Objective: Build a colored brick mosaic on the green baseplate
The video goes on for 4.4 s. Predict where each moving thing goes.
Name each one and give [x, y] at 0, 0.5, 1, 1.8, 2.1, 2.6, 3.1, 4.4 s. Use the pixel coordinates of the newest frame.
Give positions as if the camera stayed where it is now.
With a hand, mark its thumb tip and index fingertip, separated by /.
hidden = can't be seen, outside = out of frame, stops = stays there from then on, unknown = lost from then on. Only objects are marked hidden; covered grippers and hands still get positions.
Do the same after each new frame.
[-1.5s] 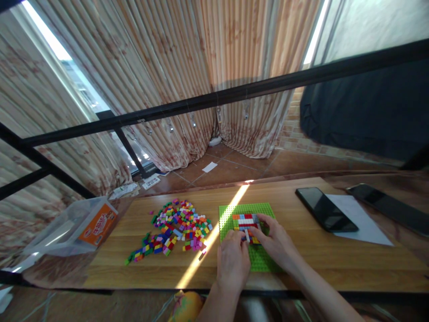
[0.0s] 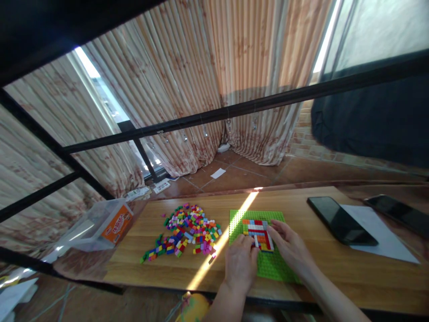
red brick: hidden hidden hidden hidden [196, 225] [250, 240] [263, 241] [265, 248]
left hand: [255, 249]/[257, 247] [234, 247]/[240, 240] [181, 243]/[185, 235] [186, 230]/[190, 227] [197, 228]/[199, 226] [245, 246]/[251, 244] [244, 244]/[252, 237] [248, 239]/[236, 228]
right hand: [269, 226]/[268, 222] [262, 230]/[262, 222] [256, 235]/[260, 222] [255, 238]/[257, 226] [264, 223]/[263, 217] [260, 242]/[254, 239] [268, 245]/[261, 244] [275, 237]/[273, 228]

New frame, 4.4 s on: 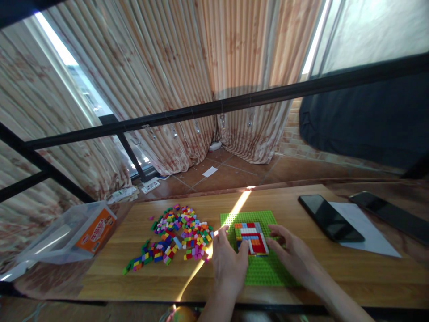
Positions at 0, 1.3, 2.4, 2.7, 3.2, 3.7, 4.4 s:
left hand: [242, 242]/[230, 230] [249, 246]/[234, 229] [188, 241]/[191, 232] [172, 254]/[180, 243] [175, 250]/[176, 238] [178, 243]/[181, 240] [165, 235]/[170, 234]
right hand: [270, 238]/[267, 229] [263, 244]/[262, 227] [260, 254]/[250, 225] [261, 249]/[252, 223] stops

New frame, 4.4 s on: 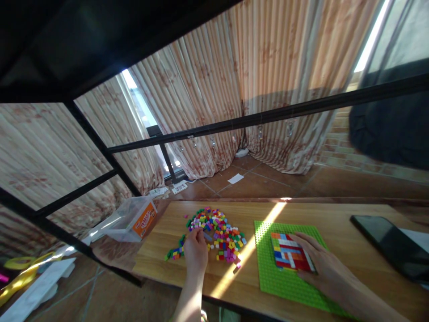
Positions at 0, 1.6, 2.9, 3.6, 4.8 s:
small blue brick: hidden hidden hidden [271, 251] [228, 242]
small yellow brick: hidden hidden hidden [276, 252] [248, 257]
left hand: [201, 232]/[205, 231] [185, 256]/[183, 245] [202, 259]/[200, 253] [276, 259]/[270, 255] [230, 245]/[228, 239]
right hand: [302, 266]/[290, 238] [300, 263]/[291, 240] [302, 268]/[290, 238] [274, 258]/[268, 251] [251, 257]/[243, 259]

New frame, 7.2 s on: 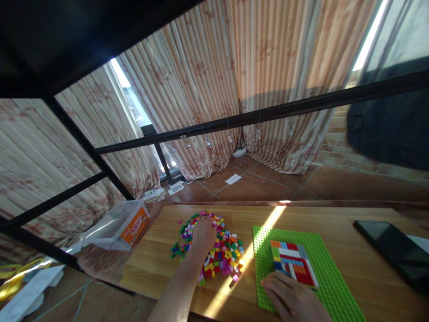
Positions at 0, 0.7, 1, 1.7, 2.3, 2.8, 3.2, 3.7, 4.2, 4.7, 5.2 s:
lime green brick: hidden [274, 280] [276, 284] [271, 270] [273, 265] [276, 267] [284, 265] hidden hidden hidden hidden
magenta brick: hidden [277, 270] [279, 276] [304, 252] [316, 250] [314, 248] [315, 249] [315, 249] [312, 251] [302, 254] [291, 264]
left hand: [213, 227]/[214, 224] [269, 269]/[276, 268] [273, 272]/[279, 274] [267, 265]/[269, 261] [274, 273]/[270, 264] [275, 264]/[275, 260] [285, 267]/[290, 265] [285, 267]/[290, 264] [282, 265]/[272, 250] [283, 263]/[274, 250] [280, 271]/[284, 258]
right hand: [269, 289]/[260, 294] [286, 281]/[271, 268] [282, 281]/[271, 274] [308, 253]/[301, 243] [318, 251]/[309, 243] [312, 251]/[307, 243] [314, 251]/[307, 243] [314, 251]/[307, 244] [311, 252]/[306, 244] [301, 257]/[299, 252] [294, 259]/[288, 268]

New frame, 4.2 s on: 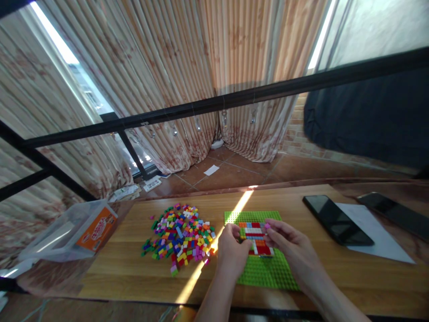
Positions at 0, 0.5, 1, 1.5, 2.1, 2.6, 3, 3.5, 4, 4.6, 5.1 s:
magenta brick: [267, 226] [259, 231] [250, 241] [244, 250] [251, 252] stops
left hand: [247, 242]/[239, 232] [247, 241]/[240, 231] [243, 248]/[246, 237] [240, 251]/[247, 253] [245, 254]/[251, 258] [245, 251]/[249, 255] [245, 250]/[250, 254] [226, 244]/[232, 234] [183, 244]/[187, 235] [179, 248]/[183, 240] [173, 271]/[177, 267]
right hand: [266, 228]/[264, 222] [259, 233]/[260, 229] [253, 236]/[249, 245] [258, 230]/[253, 235] [261, 238]/[260, 225] [258, 245]/[259, 225] [257, 243]/[261, 224] [262, 236]/[266, 221] [253, 248]/[246, 222] [258, 251]/[248, 224] [257, 250]/[248, 224]

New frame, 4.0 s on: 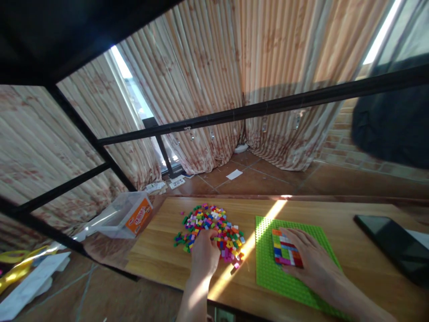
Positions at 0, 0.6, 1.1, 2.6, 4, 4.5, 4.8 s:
left hand: [212, 242]/[216, 234] [207, 244]/[211, 238] [203, 265]/[206, 262] [210, 230]/[213, 228] [209, 214]/[211, 211] [211, 218]/[212, 216] [211, 219]/[213, 217]
right hand: [287, 261]/[280, 232] [292, 265]/[282, 234] [291, 265]/[281, 234] [294, 269]/[279, 235] stops

